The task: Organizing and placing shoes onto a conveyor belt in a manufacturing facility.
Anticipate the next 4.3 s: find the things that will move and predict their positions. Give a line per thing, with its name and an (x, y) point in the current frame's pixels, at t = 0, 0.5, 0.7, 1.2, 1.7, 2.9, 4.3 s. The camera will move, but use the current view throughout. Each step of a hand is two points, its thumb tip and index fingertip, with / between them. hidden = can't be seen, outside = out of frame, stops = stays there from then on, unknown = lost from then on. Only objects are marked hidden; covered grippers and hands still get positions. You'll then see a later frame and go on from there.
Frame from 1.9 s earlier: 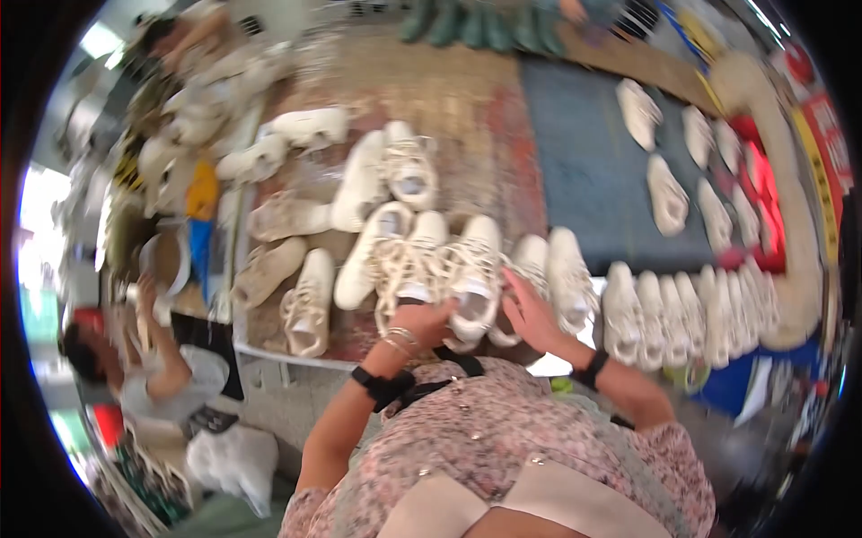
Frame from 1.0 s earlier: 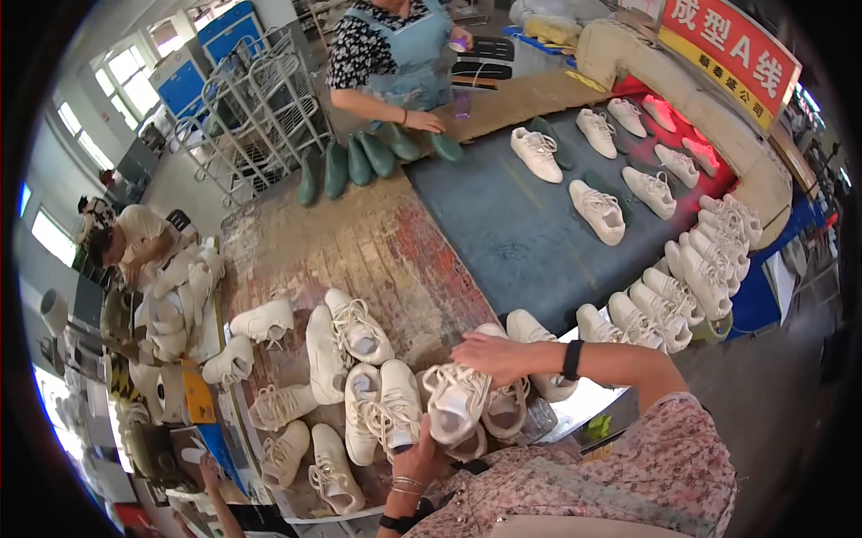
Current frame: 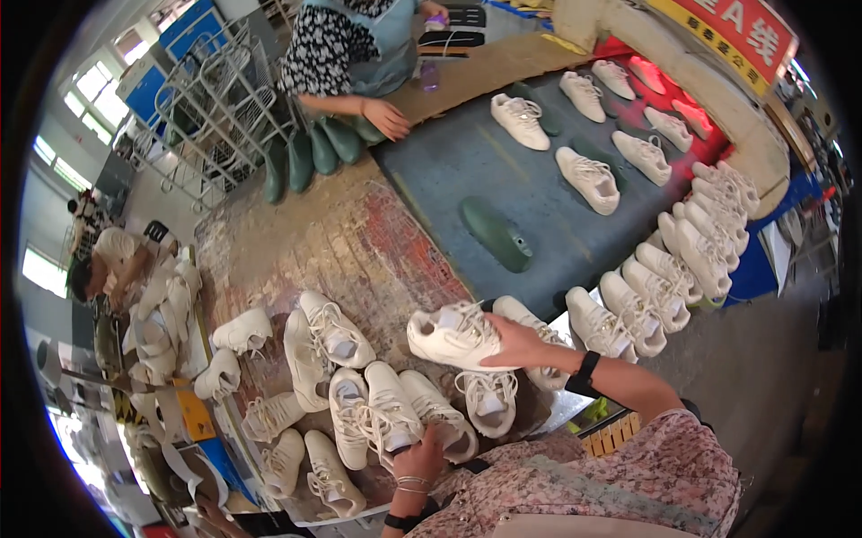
white lace-up sneaker: (458, 338) (452, 236) (454, 247) (412, 170) (435, 152) stops
white lace-up sneaker: (335, 330) (335, 330) (335, 330) (335, 330) (335, 330) (502, 237) (520, 221)
white lace-up sneaker: (392, 410) (394, 417) (392, 416) (398, 425) (393, 411) (394, 410) (401, 387)
left hand: (442, 446)/(431, 427) (442, 453)/(437, 439) (436, 453)/(437, 444) (447, 458)/(439, 447) (442, 442)/(441, 429) (442, 436)/(437, 430) (233, 353)/(243, 360)
right hand: (485, 364)/(487, 313) (460, 252)/(475, 231) (465, 264)/(479, 238) (427, 198)/(438, 179) (443, 293)/(434, 287) (539, 267)/(526, 257) (298, 326)/(279, 305)

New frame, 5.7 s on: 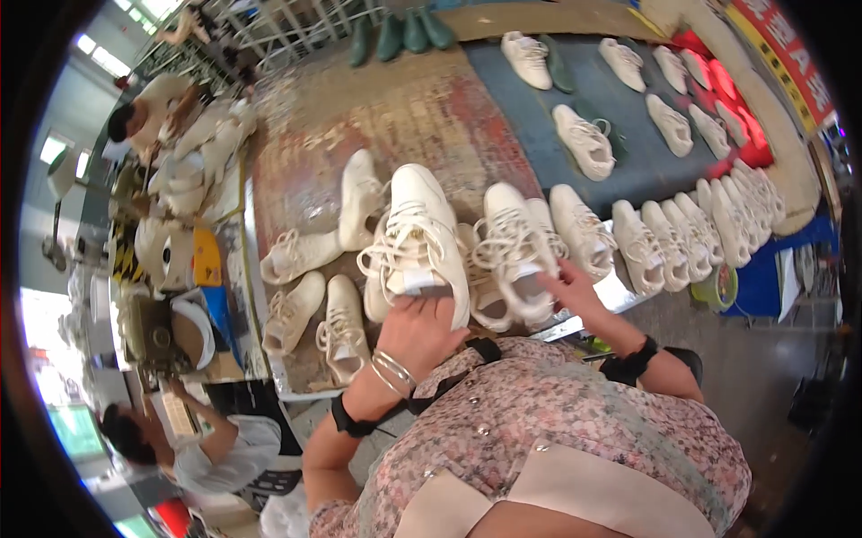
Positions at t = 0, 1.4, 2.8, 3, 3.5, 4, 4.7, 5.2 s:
white lace-up sneaker: (419, 245) (496, 255) (489, 260) (496, 256) (490, 251) (503, 253) stops
white lace-up sneaker: (515, 250) (533, 268) hidden hidden hidden hidden hidden hidden
left hand: (460, 332)/(444, 316) (502, 329)/(482, 316) (544, 313)/(521, 307) (548, 316)/(527, 308) (546, 316)/(532, 307) unknown
right hand: (539, 278)/(541, 266) (538, 318)/(535, 309) (523, 236)/(511, 215) (528, 234)/(524, 215) (538, 237)/(532, 221) (532, 226)/(525, 210) (536, 216)/(527, 202) (545, 226)/(537, 212)

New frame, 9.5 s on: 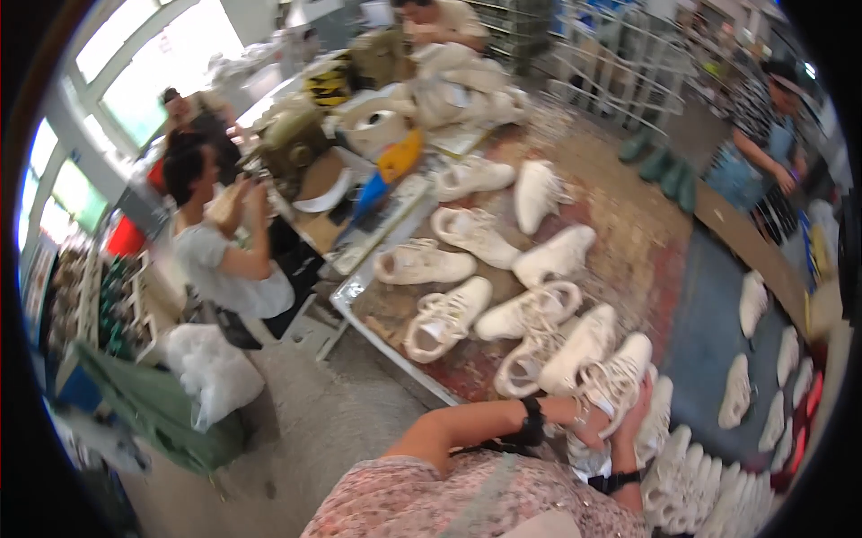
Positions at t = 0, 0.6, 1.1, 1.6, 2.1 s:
white lace-up sneaker: (616, 381) (609, 372) (598, 379) (601, 376) (605, 378)
left hand: (599, 447)/(588, 433) (600, 442)/(573, 422) (588, 445)/(564, 427) (594, 446)/(573, 428) (596, 445)/(579, 428)

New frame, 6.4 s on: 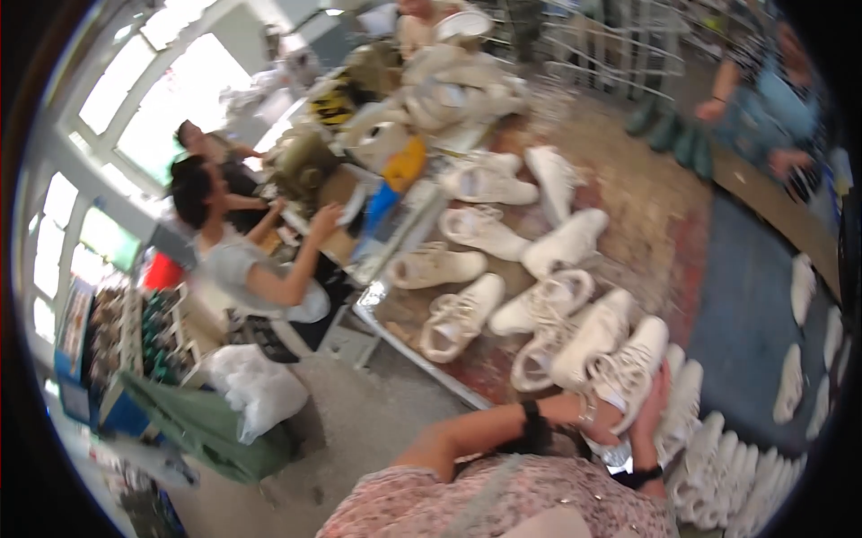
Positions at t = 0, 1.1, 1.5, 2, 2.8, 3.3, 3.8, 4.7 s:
white lace-up sneaker: (628, 373) (623, 373) (618, 373) (619, 362) (578, 315) (558, 318) (532, 313) (539, 324)
white lace-up sneaker: hidden hidden hidden (663, 385) (679, 379) (725, 365) (738, 324) (791, 268)
left hand: (615, 447)/(605, 430) (608, 445)/(599, 425) (606, 447)/(575, 435) (616, 439)/(590, 429) (583, 399)/(553, 400) (570, 391)/(547, 382) (552, 398)/(520, 401) (563, 395)/(537, 399)
right hand: (657, 376)/(662, 362) (653, 375)/(658, 358) (639, 379)/(650, 363) (627, 432)/(649, 399) (668, 393)/(660, 367) (697, 396)/(698, 374) (684, 389)/(691, 328) (775, 295)/(782, 284)

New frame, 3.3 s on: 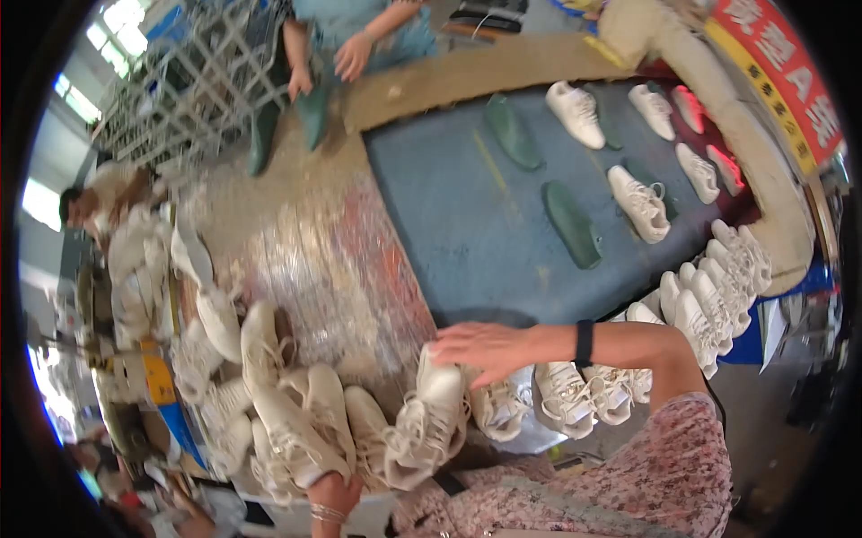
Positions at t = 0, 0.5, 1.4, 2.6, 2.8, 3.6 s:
white lace-up sneaker: (327, 410) (327, 410) (327, 410) (327, 410) (327, 410) (366, 376)
white lace-up sneaker: (296, 433) (286, 437) (298, 439) (293, 403) (272, 441) (302, 443)
white lace-up sneaker: (430, 414) (406, 365) (527, 116) (520, 137) stops
left hand: (359, 473)/(340, 478) (359, 479)/(344, 496) (362, 474)/(350, 488) (359, 459)/(344, 462) (337, 479)/(323, 480) (345, 470)/(333, 475)
right hand: (479, 386)/(457, 371) (455, 395)/(398, 352) (531, 153)/(532, 135) (509, 358)/(507, 337) (493, 400)/(485, 385) (401, 381)/(397, 367)

